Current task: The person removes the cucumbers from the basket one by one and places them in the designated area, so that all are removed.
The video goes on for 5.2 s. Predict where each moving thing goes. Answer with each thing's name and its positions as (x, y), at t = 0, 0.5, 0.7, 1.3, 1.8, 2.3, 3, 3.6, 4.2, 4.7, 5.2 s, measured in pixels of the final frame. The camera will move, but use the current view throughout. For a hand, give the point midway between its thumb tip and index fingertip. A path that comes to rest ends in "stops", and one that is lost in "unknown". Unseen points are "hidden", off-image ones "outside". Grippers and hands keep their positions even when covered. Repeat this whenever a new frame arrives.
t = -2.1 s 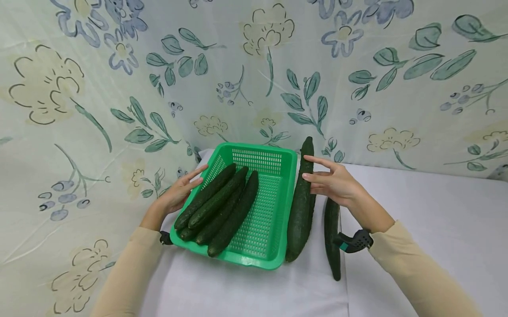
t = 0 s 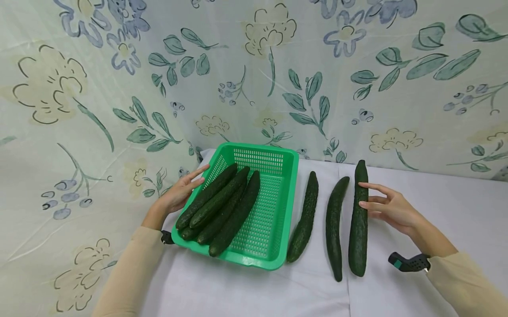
right hand: (364, 193) (363, 197) (362, 197) (360, 200) (359, 201) (361, 199) (363, 180) (330, 158) (295, 153) (276, 158) (262, 166)

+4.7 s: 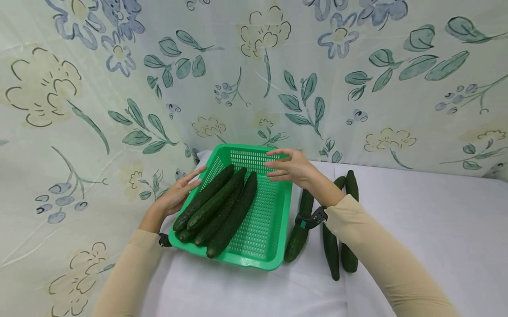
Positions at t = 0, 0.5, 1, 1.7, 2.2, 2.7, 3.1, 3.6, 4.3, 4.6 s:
long bumpy dark green cucumber: (237, 216) (237, 216) (237, 216) (237, 216) (237, 216) (236, 216) (235, 216) (236, 209) (244, 202) (248, 200)
right hand: (272, 159) (259, 167) (251, 177) (247, 187) (246, 190) (244, 192) (245, 191) (246, 184) (254, 171) (258, 167)

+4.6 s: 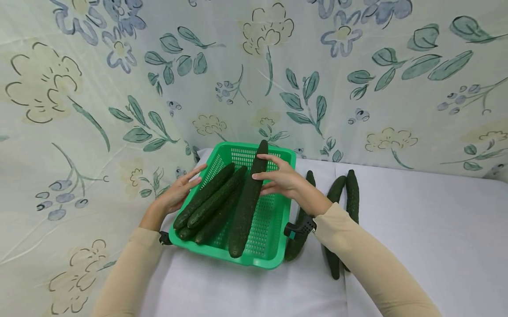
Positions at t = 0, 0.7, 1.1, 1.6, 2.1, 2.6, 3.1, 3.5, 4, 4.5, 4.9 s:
long bumpy dark green cucumber: (249, 199) (266, 196) (280, 196) (299, 198) (317, 202) (339, 206) (361, 210) (374, 215) (378, 220) (376, 222) (375, 223)
right hand: (259, 166) (276, 161) (291, 161) (306, 162) (324, 165) (345, 167) (368, 174) (382, 179) (386, 187) (382, 189) (379, 192)

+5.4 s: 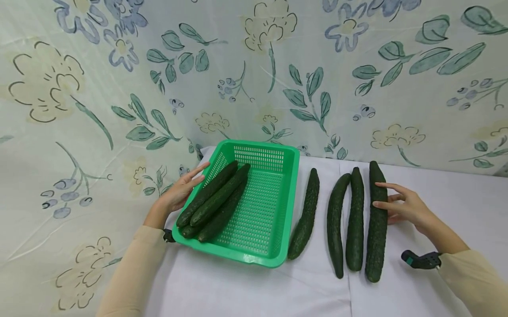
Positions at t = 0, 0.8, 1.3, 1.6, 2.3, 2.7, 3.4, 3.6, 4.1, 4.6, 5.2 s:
right hand: (380, 193) (377, 193) (383, 185) (382, 175) (347, 151) (316, 144) (271, 149) (261, 153) (244, 166) (236, 173) (232, 177)

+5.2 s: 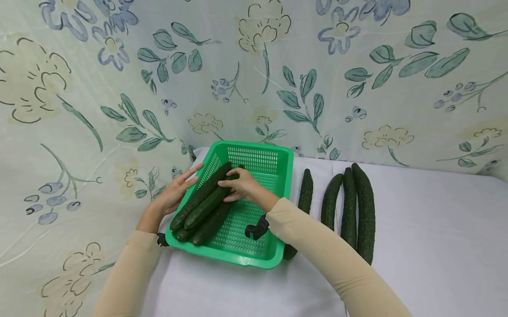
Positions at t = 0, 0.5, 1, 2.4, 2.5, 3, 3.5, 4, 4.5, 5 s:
shorter dark green cucumber: (212, 199) (212, 199) (214, 200) (232, 197) (236, 197) (251, 198) (273, 199) (296, 202) (329, 204) (359, 208)
right hand: (226, 179) (227, 179) (229, 177) (244, 169) (247, 169) (260, 168) (280, 169) (302, 170) (335, 174) (363, 181)

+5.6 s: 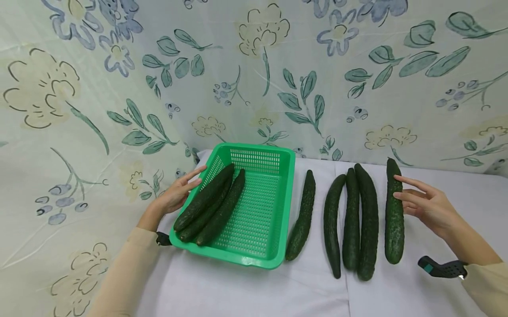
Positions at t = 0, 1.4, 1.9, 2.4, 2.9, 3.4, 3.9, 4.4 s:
shorter dark green cucumber: (395, 212) (400, 224) stops
right hand: (400, 186) (399, 198) (392, 201) (398, 201) (407, 194) (399, 177) (360, 158) (311, 146)

